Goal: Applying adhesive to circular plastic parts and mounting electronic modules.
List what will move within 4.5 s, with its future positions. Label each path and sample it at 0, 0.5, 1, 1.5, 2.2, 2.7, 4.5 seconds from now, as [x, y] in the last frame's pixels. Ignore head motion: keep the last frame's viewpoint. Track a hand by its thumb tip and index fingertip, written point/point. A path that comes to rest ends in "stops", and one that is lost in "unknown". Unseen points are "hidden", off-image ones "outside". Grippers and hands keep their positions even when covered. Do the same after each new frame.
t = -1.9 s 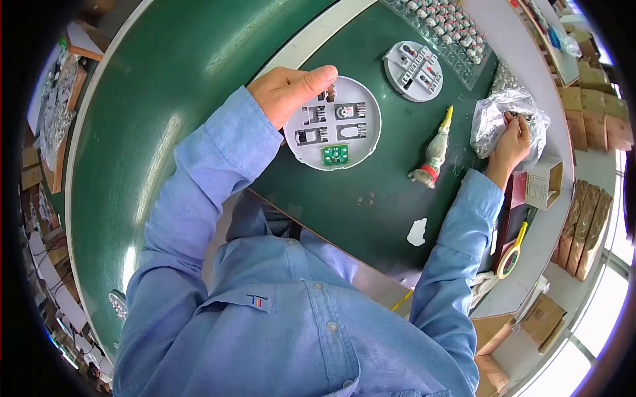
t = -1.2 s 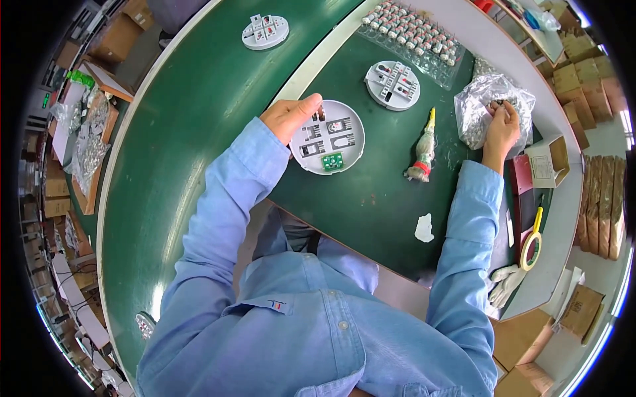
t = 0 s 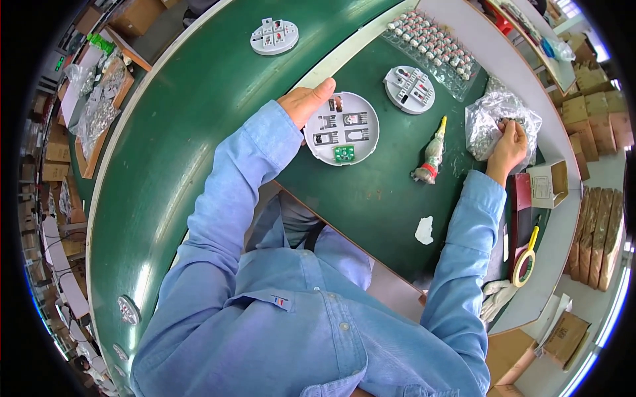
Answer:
round grey plastic base: [341, 129] [251, 84] hidden hidden [188, 121] [311, 140] [338, 163]
round grey plastic base: [274, 37] [274, 37] [274, 37] [260, 65] [353, 127] stops
left hand: [330, 82]/[334, 113] [242, 76]/[240, 76] [240, 56]/[234, 44] [249, 52]/[253, 43] [223, 125]/[195, 94] [266, 95]/[323, 108] [313, 114]/[342, 139]

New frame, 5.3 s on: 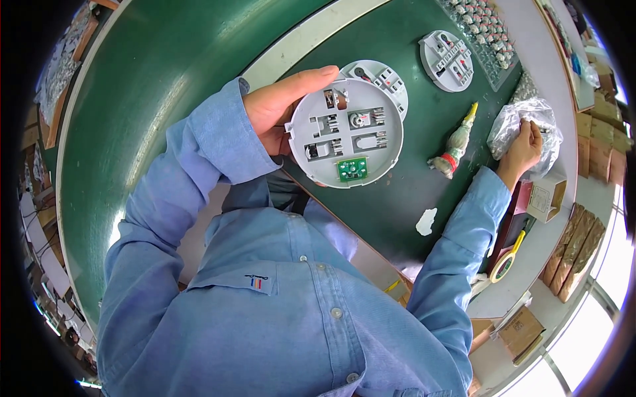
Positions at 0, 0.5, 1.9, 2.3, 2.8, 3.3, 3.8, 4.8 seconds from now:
round grey plastic base: [346, 134] [344, 134] [151, 60] stops
round grey plastic base: [376, 87] [376, 87] [376, 87] [380, 97] [378, 98] [393, 100] [406, 89] [399, 76]
left hand: [329, 64]/[354, 98] [323, 66]/[351, 101] [197, 43]/[157, 10] [354, 133]/[378, 64] [368, 139]/[385, 70] [388, 135]/[404, 73] [416, 123]/[415, 70] [377, 117]/[400, 57]

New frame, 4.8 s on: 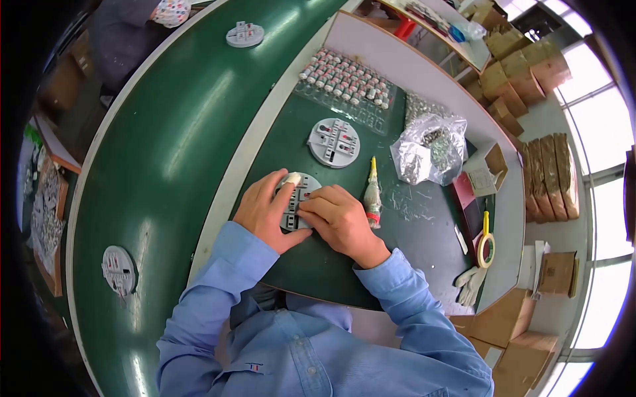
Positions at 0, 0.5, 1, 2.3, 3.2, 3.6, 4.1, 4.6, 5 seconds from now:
glue tube with yellow nozzle: [372, 196] [372, 196] [372, 196] [372, 196] [385, 186] [298, 194] [332, 178] [363, 180] [376, 194]
small white electronic module with wires: hidden hidden [381, 103] [272, 206] [278, 205] stops
right hand: [305, 216]/[304, 208] [393, 98]/[400, 99] [382, 100]/[387, 101] [281, 210]/[279, 204] [372, 216]/[384, 196] [283, 209]/[295, 183] [312, 192]/[321, 172] [338, 196]/[349, 177] [379, 201]/[392, 184]

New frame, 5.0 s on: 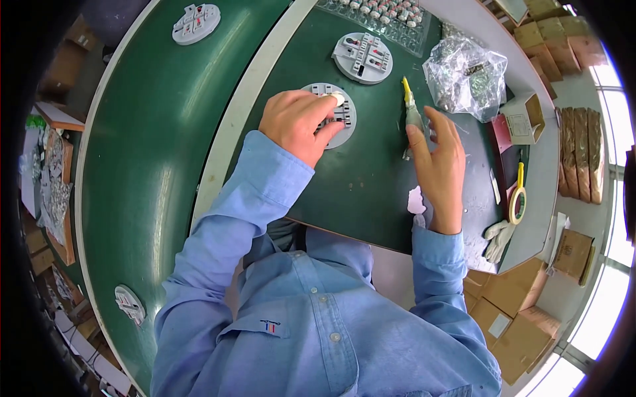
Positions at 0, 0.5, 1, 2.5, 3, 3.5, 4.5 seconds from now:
round grey plastic base: [326, 115] [327, 117] [324, 118] [311, 103] [313, 123] [314, 125] [316, 130]
small white electronic module with wires: [301, 123] [301, 123] [301, 123] hidden [302, 97] [305, 98] [306, 103]
left hand: [336, 129]/[337, 101] [331, 129]/[330, 111] [321, 157]/[307, 84] [293, 106]/[301, 97] [282, 84]/[300, 127] [280, 82]/[303, 127] [287, 93]/[303, 132]
right hand: [416, 127]/[431, 111] [456, 65]/[462, 60] [461, 76]/[468, 73] [474, 71]/[474, 69] [472, 70]/[475, 67] [471, 69]/[472, 66] [466, 70]/[471, 65]

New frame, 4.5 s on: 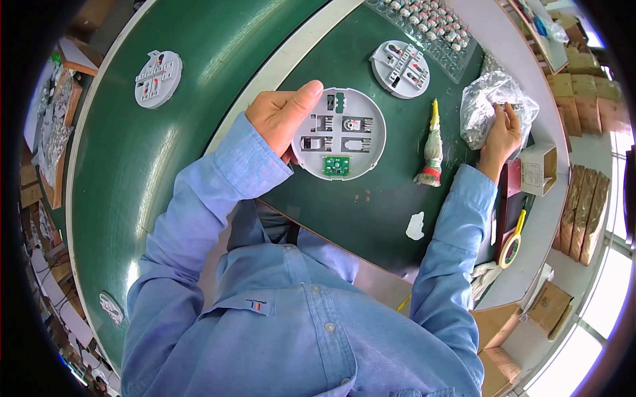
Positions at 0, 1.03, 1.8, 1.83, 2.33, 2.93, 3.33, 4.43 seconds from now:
round grey plastic base: [339, 134] hidden [171, 54] stops
round grey plastic base: [158, 79] [158, 79] [341, 128] [348, 129] [346, 131] [350, 125] [352, 121] [354, 95]
small white electronic module with wires: [336, 102] hidden [157, 69] stops
small white electronic module with wires: hidden hidden hidden hidden hidden hidden [460, 49] [329, 110]
left hand: [318, 86]/[323, 130] [181, 42]/[167, 27] [299, 103]/[304, 86] [304, 107]/[306, 88] [328, 168]/[341, 96] [330, 169]/[341, 92] [338, 165]/[347, 91] [335, 141]/[345, 70]
right hand: [498, 107]/[504, 103] [494, 105]/[499, 100] [500, 108]/[504, 106] [503, 108]/[507, 107] [356, 148]/[357, 137] [447, 54]/[452, 52] [456, 47]/[466, 51] [343, 118]/[343, 107]

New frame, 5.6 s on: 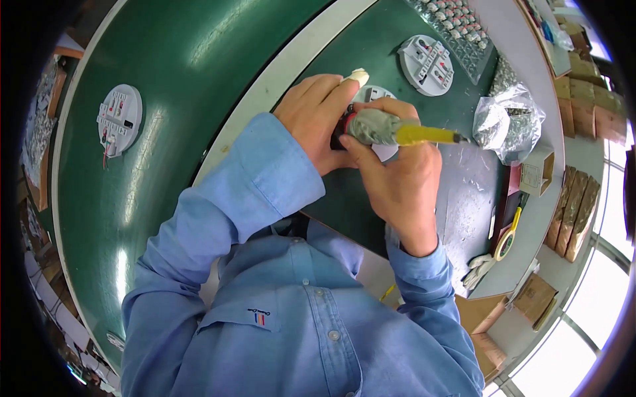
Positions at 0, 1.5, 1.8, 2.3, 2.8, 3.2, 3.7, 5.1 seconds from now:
round grey plastic base: [373, 119] [389, 101] [388, 98] [393, 94] [392, 93] [396, 102] [402, 90] [395, 78]
glue tube with yellow nozzle: [383, 128] [467, 136] [443, 120] stops
small white electronic module with wires: hidden [370, 97] [370, 97] [370, 97] hidden hidden hidden [397, 52]
left hand: [355, 149]/[361, 78] [379, 123]/[391, 67] [392, 114]/[405, 93] [384, 108]/[394, 62] [389, 114]/[404, 87] [398, 117]/[408, 105] [399, 121]/[417, 78] [390, 30]/[392, 61]
right hand: [353, 138]/[374, 107] [449, 142]/[450, 140] [500, 130]/[500, 124] [495, 101]/[499, 100] [499, 105]/[503, 104] [499, 112]/[502, 111] [514, 107]/[518, 106] [510, 106]/[512, 104]

